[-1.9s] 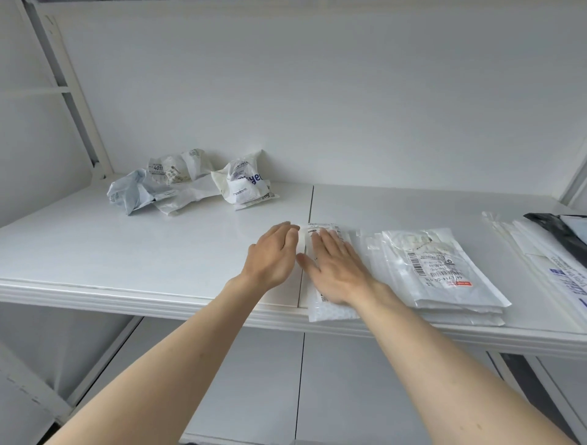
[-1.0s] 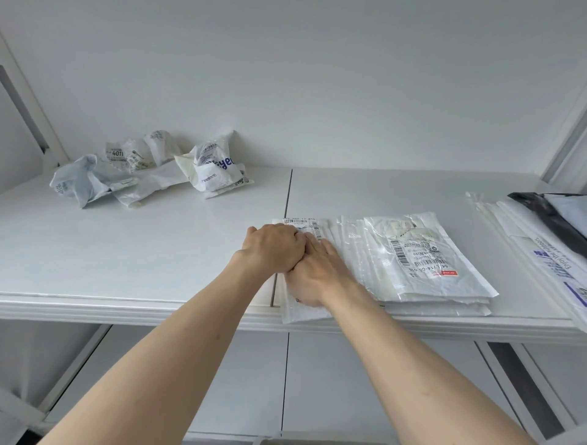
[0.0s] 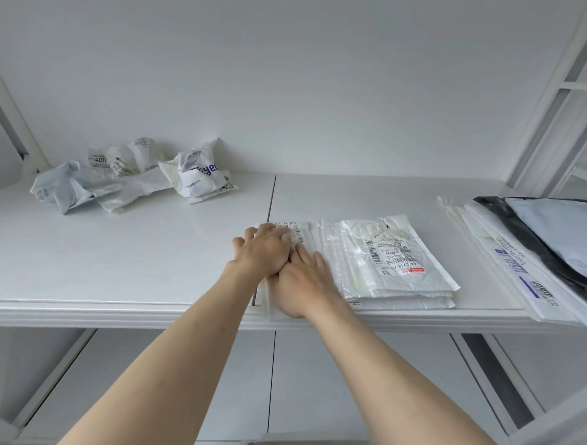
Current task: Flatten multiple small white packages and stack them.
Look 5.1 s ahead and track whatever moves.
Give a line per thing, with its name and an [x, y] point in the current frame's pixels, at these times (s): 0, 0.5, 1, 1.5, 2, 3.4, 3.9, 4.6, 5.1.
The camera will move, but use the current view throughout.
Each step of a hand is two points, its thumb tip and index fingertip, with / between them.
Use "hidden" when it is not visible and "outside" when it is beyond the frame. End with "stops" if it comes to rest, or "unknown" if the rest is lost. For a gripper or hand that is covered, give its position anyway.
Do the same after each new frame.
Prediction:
white bubble mailer with printed text: [290, 271] [282, 261] [286, 264] [278, 265] [337, 251] hidden hidden hidden hidden
stack of flat white mailers with red-marked label: [394, 258] [394, 258] [390, 257] [385, 256] [423, 237] [370, 253] [366, 254] [385, 255] [385, 255]
left hand: [283, 233]/[289, 227] [257, 251]/[263, 219] [258, 239]/[257, 214] [252, 239]/[250, 215] [311, 223]/[309, 202] [336, 247]/[341, 242] [337, 247]/[334, 237] [240, 231]/[238, 220] [181, 214]/[184, 195]
right hand: [270, 266]/[273, 245] [281, 275]/[261, 279] [330, 285]/[364, 250] [373, 268]/[371, 235] [433, 241]/[433, 234] [355, 277]/[363, 252] [352, 304]/[364, 248] [287, 249]/[282, 238] [229, 274]/[244, 260]

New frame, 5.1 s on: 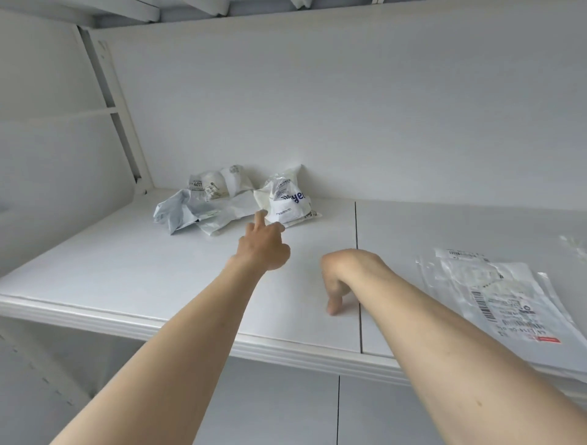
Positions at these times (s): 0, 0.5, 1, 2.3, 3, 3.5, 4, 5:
white Deeyeo package with blue lettering: [284, 203] [282, 199] [308, 241] [387, 241] [390, 302] [364, 275] [345, 295] [356, 299]
left hand: [279, 244]/[280, 224] [286, 235]/[286, 219] [311, 286]/[323, 270] [335, 289]/[334, 255] [361, 267]/[373, 256] [307, 246]/[311, 242] [299, 251]/[313, 240] [339, 270]/[351, 257]
right hand: [330, 312]/[341, 297] [325, 269]/[330, 275] [351, 298]/[347, 289] [470, 278]/[459, 292] [445, 238]/[445, 263] [380, 282]/[377, 282] [369, 276]/[359, 257] [341, 292]/[343, 257]

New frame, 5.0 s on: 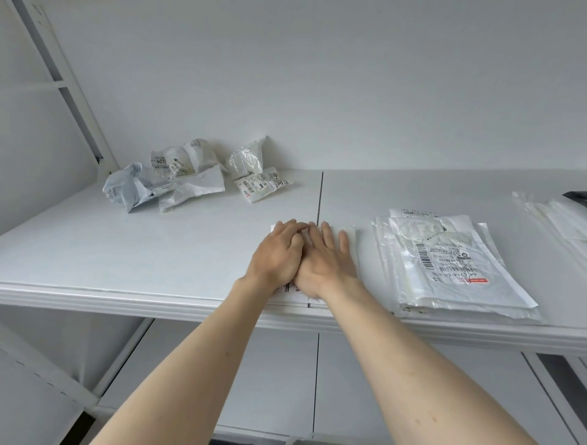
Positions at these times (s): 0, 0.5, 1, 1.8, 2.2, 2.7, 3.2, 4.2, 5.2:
stack of flat white mailers with red-marked label: [453, 262] [453, 262] [453, 262] [453, 262] [437, 251] [472, 247] [520, 207] [446, 264] [449, 260]
white Deeyeo package with blue lettering: [314, 261] [314, 265] [313, 264] [320, 292] [319, 294] [336, 269] [394, 230] hidden hidden
left hand: [294, 234]/[307, 222] [296, 238]/[308, 224] [305, 235]/[309, 238] [286, 261]/[262, 242] [293, 265]/[271, 244] [317, 232]/[302, 218] [381, 188]/[342, 172] [397, 225]/[398, 235] [291, 240]/[285, 224]
right hand: [296, 255]/[299, 222] [295, 261]/[298, 226] [308, 252]/[307, 240] [348, 233]/[347, 214] [425, 279]/[448, 228] [473, 251]/[479, 235] [532, 197]/[528, 192] [451, 229]/[455, 223] [316, 249]/[307, 234]

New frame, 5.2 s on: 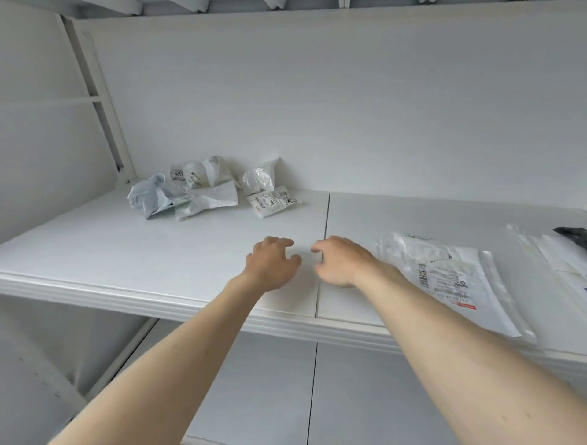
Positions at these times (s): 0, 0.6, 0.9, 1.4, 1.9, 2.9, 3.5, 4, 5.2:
small white package labelled 3021: [272, 202] [272, 202] [272, 204] [279, 235] [301, 294] [308, 283] [313, 242] [413, 248] [411, 275]
left hand: [297, 253]/[292, 239] [273, 226]/[269, 216] [275, 222]/[264, 220] [275, 242]/[272, 228] [297, 286]/[294, 293] [318, 305]/[320, 267] [319, 249]/[318, 249] [415, 238]/[435, 219] [390, 262]/[393, 251]
right hand: [320, 263]/[312, 249] [271, 269]/[290, 250] [272, 270]/[292, 243] [282, 268]/[295, 253] [322, 270]/[316, 249] [290, 272]/[295, 256] [337, 227]/[335, 252] [452, 246]/[468, 215] [424, 268]/[427, 258]

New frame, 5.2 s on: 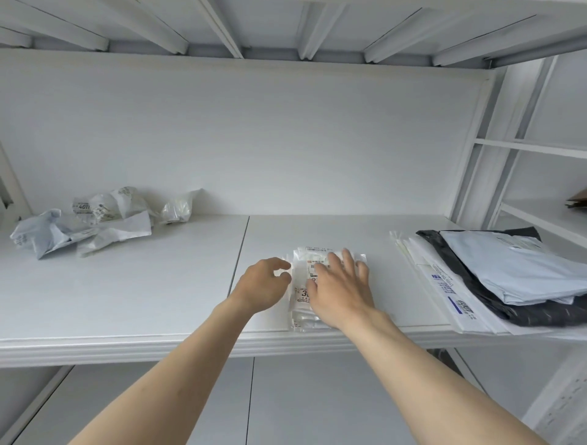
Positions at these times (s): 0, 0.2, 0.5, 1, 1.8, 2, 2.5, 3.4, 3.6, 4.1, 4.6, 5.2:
small white package labelled 3021: [316, 283] [339, 282] stops
glossy white package labelled 4021: [180, 208] [180, 208] [180, 208] [180, 208] [180, 208] [180, 208] [180, 208] [180, 208] [180, 208] [214, 207] [211, 205] [226, 182]
crumpled white package with black-printed labels: [110, 206] [110, 206] [110, 206] [110, 206] [110, 206] [110, 206] [108, 203] [129, 215] [137, 219] [174, 232] [188, 234] [189, 231]
plain white plastic mailer: [116, 232] [116, 232] [116, 232] [116, 232] [116, 232] [116, 232] [116, 232] [128, 237] [144, 245] [189, 267] [208, 276] [213, 273]
left hand: [285, 273]/[290, 263] [240, 274]/[245, 266] [151, 300]/[159, 292] [224, 274]/[235, 265] [79, 256]/[83, 229] [92, 245]/[103, 230] [119, 209]/[118, 196] [137, 223]/[127, 228] [151, 228]/[142, 231] [184, 245]/[178, 247] [206, 248]/[198, 250] [208, 245]/[202, 247]
right hand: [310, 275]/[317, 266] [278, 270]/[282, 260] [224, 294]/[221, 285] [250, 294]/[237, 286] [143, 277]/[162, 266] [137, 284]/[158, 276] [146, 254]/[148, 242] [150, 260]/[152, 224] [154, 248]/[162, 222] [225, 237]/[223, 240] [206, 217]/[198, 209] [211, 200]/[204, 196]

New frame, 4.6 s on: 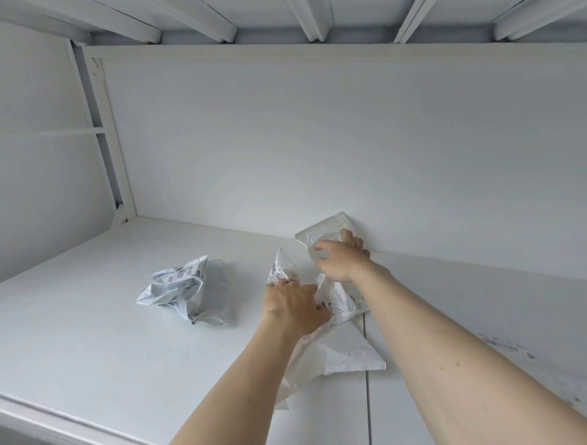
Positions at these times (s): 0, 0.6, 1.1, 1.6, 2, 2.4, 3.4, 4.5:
glossy white package labelled 4021: [328, 239] [351, 211] [404, 319] outside [433, 444] [415, 444] [411, 444] outside
crumpled white package with black-printed labels: [312, 292] [317, 290] [357, 350] outside stops
plain white plastic mailer: [330, 355] [336, 350] [356, 400] outside stops
left hand: [322, 303]/[309, 301] [324, 298]/[312, 296] [328, 314]/[324, 292] [383, 410]/[408, 397] outside/[403, 412] [400, 389]/[388, 387] [395, 404]/[391, 393] [571, 409]/outside
right hand: [324, 257]/[312, 242] [332, 235]/[322, 227] [433, 340]/[393, 275] outside [409, 407]/[400, 367] [398, 411]/[403, 361] [403, 410]/[402, 368] outside

